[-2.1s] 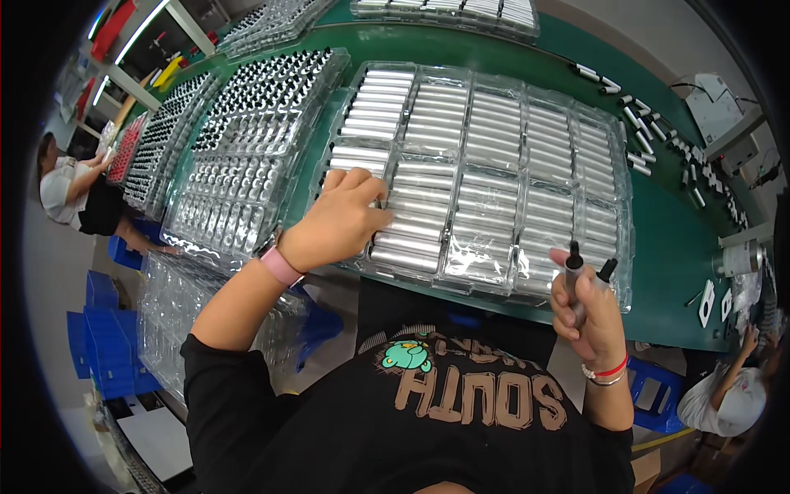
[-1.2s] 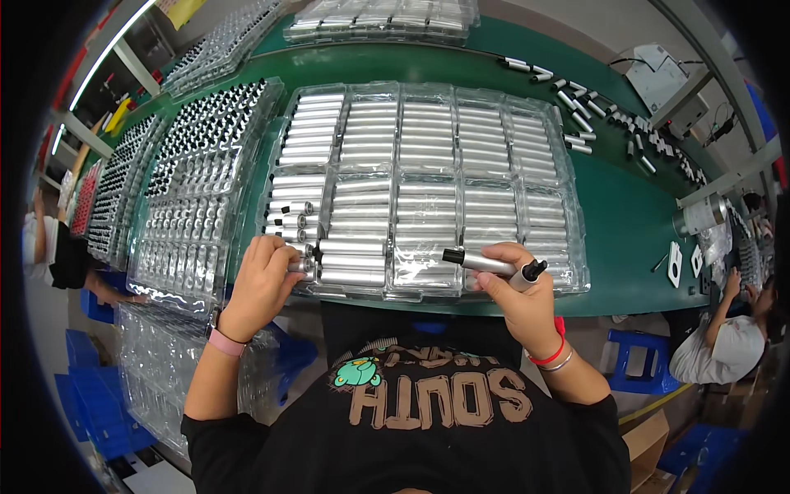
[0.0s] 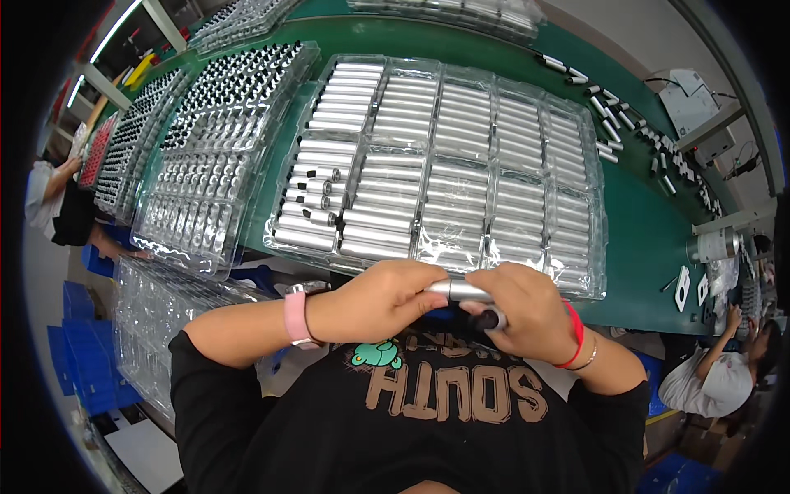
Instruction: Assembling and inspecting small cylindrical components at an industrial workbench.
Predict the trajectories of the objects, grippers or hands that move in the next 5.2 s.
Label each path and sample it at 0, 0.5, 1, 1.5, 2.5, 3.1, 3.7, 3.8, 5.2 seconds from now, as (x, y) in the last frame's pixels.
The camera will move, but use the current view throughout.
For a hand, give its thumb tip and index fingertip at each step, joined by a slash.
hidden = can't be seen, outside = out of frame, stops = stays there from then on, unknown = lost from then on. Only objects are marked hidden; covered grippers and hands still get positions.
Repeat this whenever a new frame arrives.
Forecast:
silver tube with black tip: (469, 290) (452, 222) hidden hidden hidden hidden hidden hidden hidden
silver tube with black tip: (490, 320) (515, 254) (538, 242) (501, 249) (485, 292) (447, 210) hidden hidden hidden
short silver cap: (437, 289) (412, 210) hidden hidden hidden hidden hidden hidden hidden
short silver cap: (322, 216) (322, 212) (322, 208) (321, 203) (452, 285) (411, 194) hidden hidden hidden
left hand: (438, 309)/(441, 302) (405, 225)/(414, 209) (335, 201)/(340, 193) (322, 221)/(330, 201) (451, 299)/(453, 291) (400, 203)/(413, 186) (409, 249)/(402, 205) (408, 250)/(399, 206) (405, 248)/(396, 202)
right hand: (475, 301)/(469, 282) (480, 255)/(475, 232) (543, 230)/(515, 222) (513, 248)/(488, 251) (493, 295)/(494, 281) (505, 268)/(488, 271) (587, 162)/(587, 139) (584, 160)/(583, 136) (592, 94)/(588, 89)

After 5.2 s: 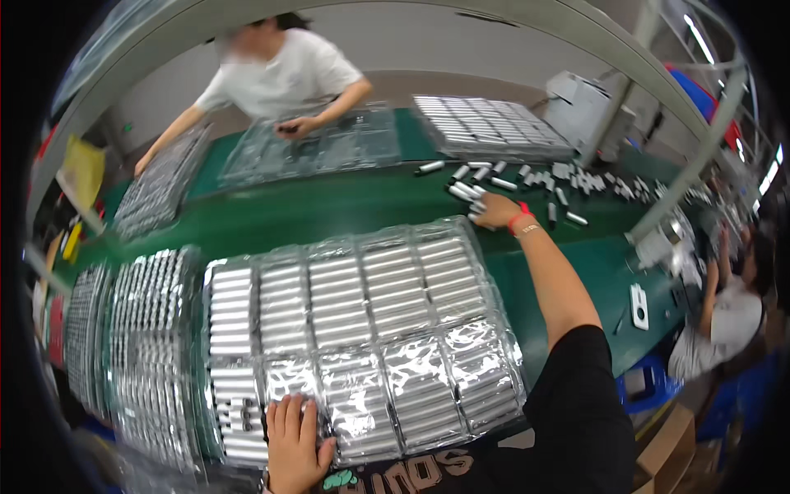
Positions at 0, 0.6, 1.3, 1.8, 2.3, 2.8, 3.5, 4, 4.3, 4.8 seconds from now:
silver tube with black tip: hidden hidden (542, 397) (515, 410) (442, 432) (402, 429) (406, 456) (407, 467) (411, 478) (330, 387)
silver tube with black tip: hidden hidden hidden hidden (461, 433) (432, 426) (420, 481) (416, 486) outside (441, 453)
silver tube with black tip: hidden hidden hidden hidden (472, 441) (449, 431) (436, 490) (435, 493) outside (466, 463)
short silver cap: hidden hidden hidden (188, 301) (241, 393) (243, 413) (366, 455) (381, 473) (388, 483) (300, 389)
short silver cap: hidden hidden hidden (180, 334) (236, 424) (259, 449) stops
short silver cap: hidden hidden hidden (185, 349) (242, 433) (256, 457) stops
left hand: (334, 439)/(312, 405) (203, 413)/(203, 411) (187, 276)/(185, 280) (170, 299)/(178, 299) (225, 389)/(228, 386) (230, 416)/(229, 411) (342, 449)/(355, 443) (384, 475)/(382, 469) outside/(398, 486) (296, 401)/(296, 387)
right hand: (478, 186)/(473, 180) (536, 197)/(521, 196) (551, 399)/(533, 377) (522, 412)/(499, 391) (454, 447)/(424, 432) (414, 452)/(403, 433) (428, 454)/(415, 456) (428, 461)/(416, 461) (429, 471)/(414, 475) (437, 454)/(422, 440)

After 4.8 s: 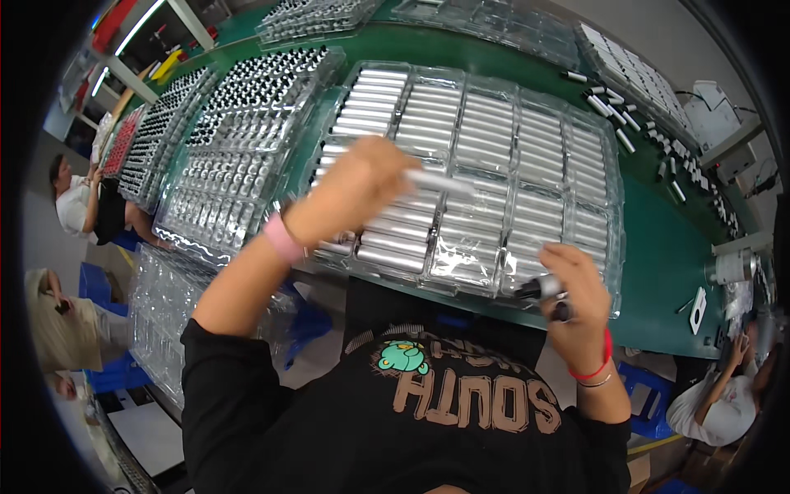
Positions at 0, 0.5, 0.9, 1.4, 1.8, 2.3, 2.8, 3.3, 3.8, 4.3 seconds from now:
silver tube with black tip: (541, 288) (545, 261) (513, 249) (520, 266) (516, 282) (503, 314) (464, 188) hidden hidden hidden
silver tube with black tip: (560, 309) (572, 284) (548, 277) (561, 291) (563, 313) (521, 338) (558, 291) (565, 287) (518, 278) (502, 278)
short silver cap: (348, 217) (348, 217) (389, 232) (447, 253) (468, 277) (478, 310) (432, 177) hidden hidden hidden
short silver cap: (332, 235) (332, 235) (332, 235) (332, 235) (332, 235) (332, 235) (332, 235) (332, 235) (335, 232) (434, 253)
left hand: (405, 190)/(413, 175) (370, 196)/(376, 185) (350, 221)/(357, 204) (439, 262)/(453, 247) (462, 282)/(467, 288) (475, 322)/(480, 314) (422, 189)/(432, 174) (377, 164)/(377, 158) (328, 251)/(341, 233) (425, 268)/(441, 250)
right hand: (532, 291)/(533, 261) (560, 272)/(531, 256) (525, 266)/(506, 247) (519, 280)/(522, 256) (520, 300)/(524, 282) (503, 331)/(505, 310) (532, 275)/(537, 258) (544, 285)/(529, 278) (524, 268)/(493, 279) (504, 297)/(505, 277)

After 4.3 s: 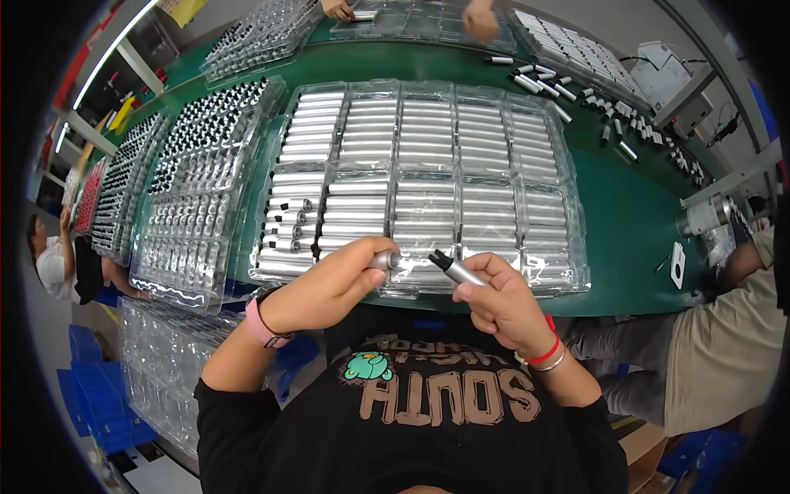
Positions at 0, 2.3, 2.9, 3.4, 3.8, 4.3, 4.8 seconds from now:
bunch of silver tubes with black tips: hidden hidden hidden hidden hidden (586, 170) (524, 308)
left hand: (381, 275)/(395, 256) (374, 256)/(370, 213) (368, 269)/(368, 233) (372, 265)/(365, 225) (387, 265)/(380, 224) (391, 258)/(382, 217) (304, 276)/(319, 252)
right hand: (464, 289)/(463, 270) (552, 126)/(531, 104) (519, 88)/(521, 92) (539, 93)/(542, 80) (538, 99)/(537, 97) (590, 176)/(568, 150) (503, 342)/(488, 326)

